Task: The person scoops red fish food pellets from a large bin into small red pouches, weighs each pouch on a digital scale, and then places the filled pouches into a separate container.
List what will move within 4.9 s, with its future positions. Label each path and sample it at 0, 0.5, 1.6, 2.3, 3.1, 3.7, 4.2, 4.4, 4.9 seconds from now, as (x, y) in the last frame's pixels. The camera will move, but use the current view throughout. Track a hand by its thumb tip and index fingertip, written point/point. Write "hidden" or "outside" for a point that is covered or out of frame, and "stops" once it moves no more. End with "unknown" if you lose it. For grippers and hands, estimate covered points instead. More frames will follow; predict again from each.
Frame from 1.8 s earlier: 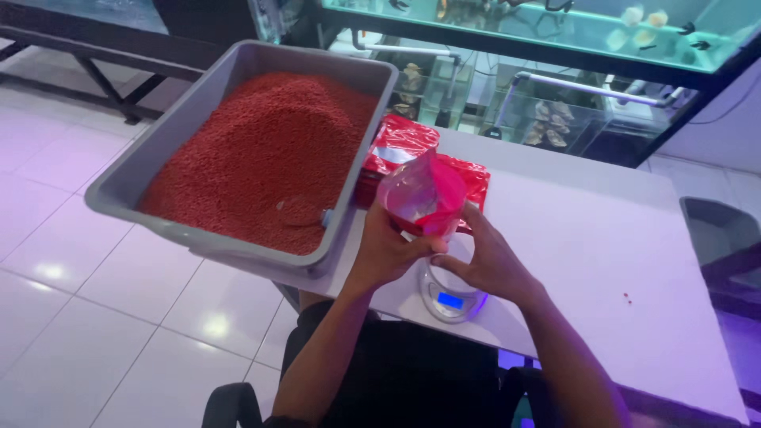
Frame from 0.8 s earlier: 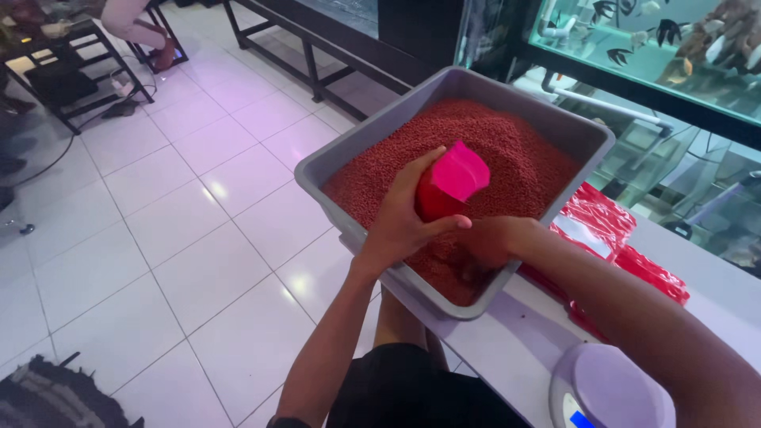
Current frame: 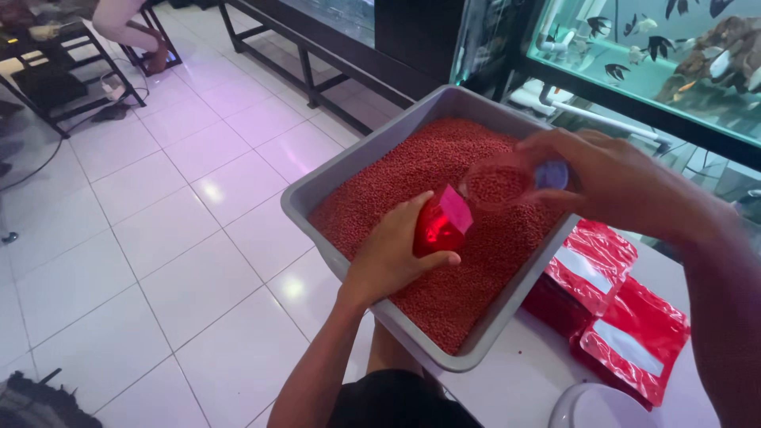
open red stand-up pouch: (440, 226) (430, 217) (420, 211) (421, 208) (424, 214) stops
clear bottle scoop with blue cap: (514, 183) (487, 162) (501, 181) (460, 189) (495, 184) (479, 165) (449, 279) (469, 246) (486, 173)
left hand: (462, 261)/(432, 193) (454, 244)/(418, 186) (446, 235)/(411, 183) (449, 240)/(412, 181) (445, 240)/(415, 188) (447, 243)/(417, 189) stops
right hand: (529, 207)/(519, 157) (525, 190)/(492, 148) (521, 198)/(513, 158) (473, 194)/(464, 185) (512, 203)/(500, 165) (520, 187)/(484, 155) (466, 303)/(461, 287) (489, 254)/(469, 236) (518, 191)/(501, 152)

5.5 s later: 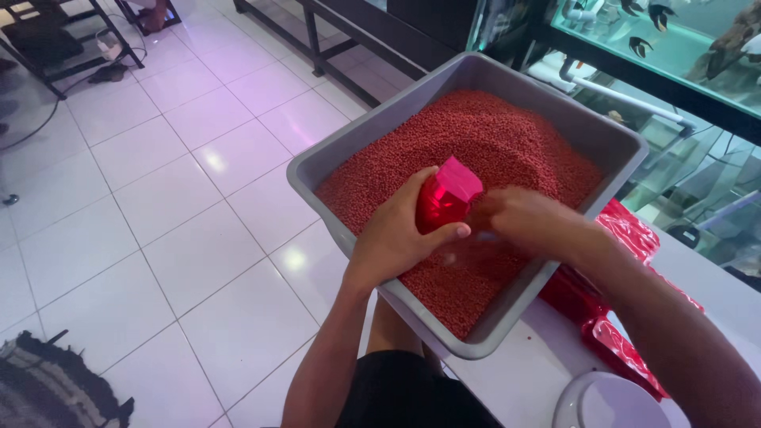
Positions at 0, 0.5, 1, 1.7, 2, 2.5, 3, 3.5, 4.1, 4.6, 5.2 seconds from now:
clear bottle scoop with blue cap: (466, 247) (482, 244) (513, 156) (458, 278) (487, 243) (529, 151) (483, 167) (459, 260) (526, 154) (505, 142) (464, 265)
right hand: (493, 225)/(488, 234) (502, 261)/(498, 243) (544, 176)/(533, 133) (471, 300)/(467, 285) (511, 250)/(487, 232) (557, 176)/(545, 129) (515, 182)/(484, 155) (469, 283)/(471, 263) (556, 177)/(544, 131) (532, 167)/(514, 134) (473, 289)/(477, 274)

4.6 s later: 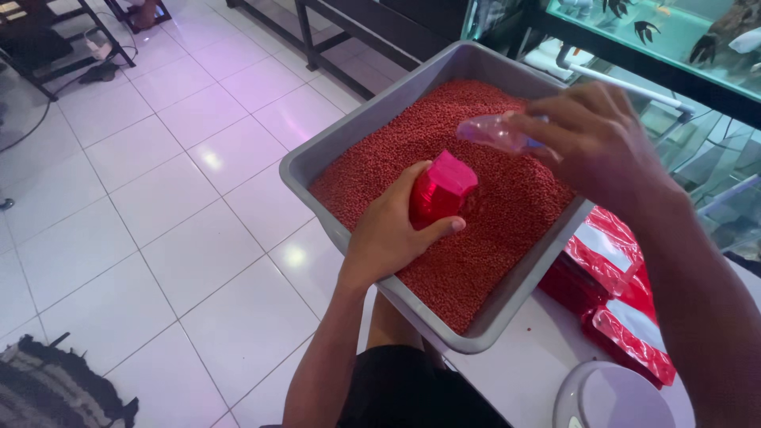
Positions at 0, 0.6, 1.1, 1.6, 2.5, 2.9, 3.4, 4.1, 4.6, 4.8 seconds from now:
clear bottle scoop with blue cap: (501, 133) (462, 259) (528, 154) (501, 127) (481, 234) (534, 136) (499, 132) (464, 260) (529, 148) (517, 145)
right hand: (529, 158)/(510, 125) (471, 283)/(475, 268) (562, 165)/(541, 130) (524, 139)/(523, 118) (511, 231)/(498, 218) (568, 152)/(552, 115) (531, 148)/(511, 121) (483, 282)/(476, 266) (562, 163)/(548, 125) (556, 164)/(540, 120)

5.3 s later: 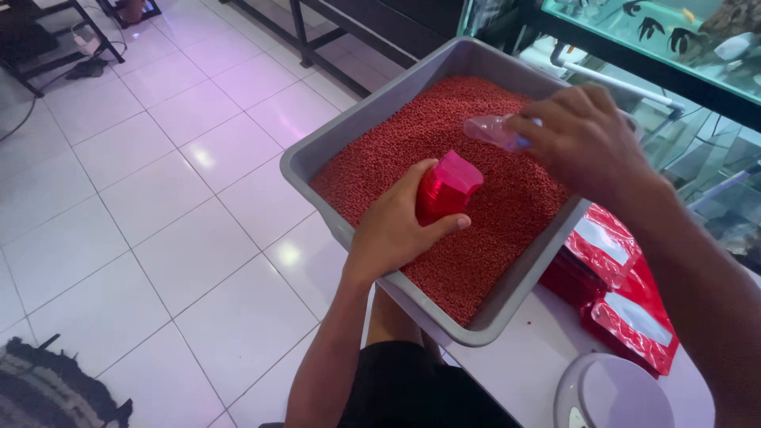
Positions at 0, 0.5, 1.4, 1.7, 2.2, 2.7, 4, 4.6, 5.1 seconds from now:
clear bottle scoop with blue cap: (499, 132) (469, 236) (504, 137) (491, 179) (468, 254) (532, 143) (493, 217) (509, 151) (467, 229)
right hand: (528, 150)/(507, 121) (479, 254)/(480, 239) (526, 151)/(526, 128) (510, 183)/(490, 171) (481, 267)/(482, 260) (570, 146)/(547, 120) (519, 216)/(499, 202) (550, 166)/(526, 130) (497, 224)/(485, 216)

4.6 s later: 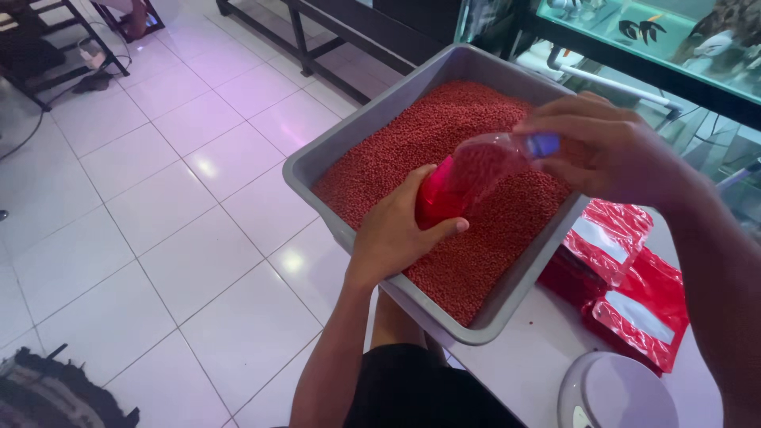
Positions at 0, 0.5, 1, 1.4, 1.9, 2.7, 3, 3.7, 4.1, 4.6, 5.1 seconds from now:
open red stand-up pouch: (444, 195) (445, 195) (445, 196) (446, 195) (439, 201) (426, 210) (455, 214) (685, 317) outside outside outside
clear bottle scoop with blue cap: (504, 152) (466, 230) (469, 254) (531, 143) (505, 132) (470, 239) stops
left hand: (466, 223)/(435, 165) (467, 226)/(435, 168) (465, 227)/(434, 169) (464, 226)/(434, 166) (460, 218)/(432, 165) (436, 200)/(411, 156) (465, 215)/(448, 152) (645, 270)/(675, 282) outside outside outside
right hand: (544, 166)/(519, 131) (495, 225)/(483, 217) (483, 260)/(484, 257) (567, 147)/(547, 123) (526, 147)/(530, 122) (450, 247)/(452, 205) (463, 258)/(471, 204) (656, 393)/(692, 336) outside outside outside

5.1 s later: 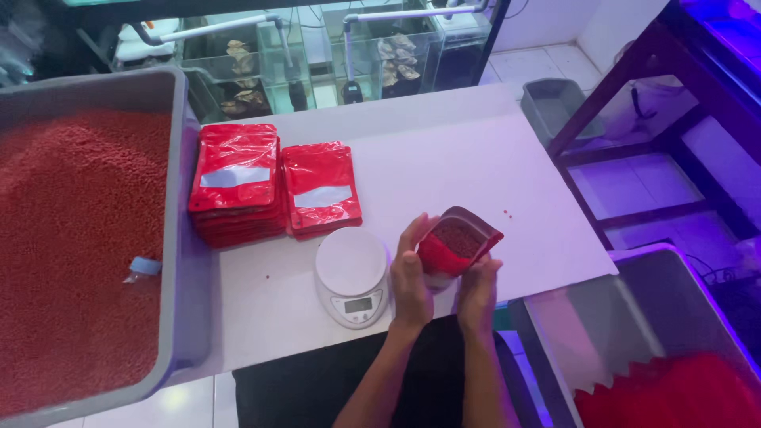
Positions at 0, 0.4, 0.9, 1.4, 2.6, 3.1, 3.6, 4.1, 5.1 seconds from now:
open red stand-up pouch: (455, 247) (445, 244) (366, 235) (351, 241) (351, 241) (351, 241) (351, 241) (350, 240) (174, 272)
left hand: (405, 258)/(429, 214) (398, 249)/(433, 217) (311, 243)/(347, 214) (252, 268)/(288, 226) (268, 275)/(286, 257) (276, 277)/(291, 256) (312, 282)/(295, 248) (357, 286)/(317, 226) (161, 297)/(173, 254)
right hand: (500, 261)/(473, 224) (466, 252)/(444, 276) (394, 239)/(372, 263) (407, 249)/(381, 217) (374, 278)/(379, 235) (365, 284)/(376, 246) (362, 285)/(373, 252) (366, 276)/(369, 254) (242, 300)/(276, 212)

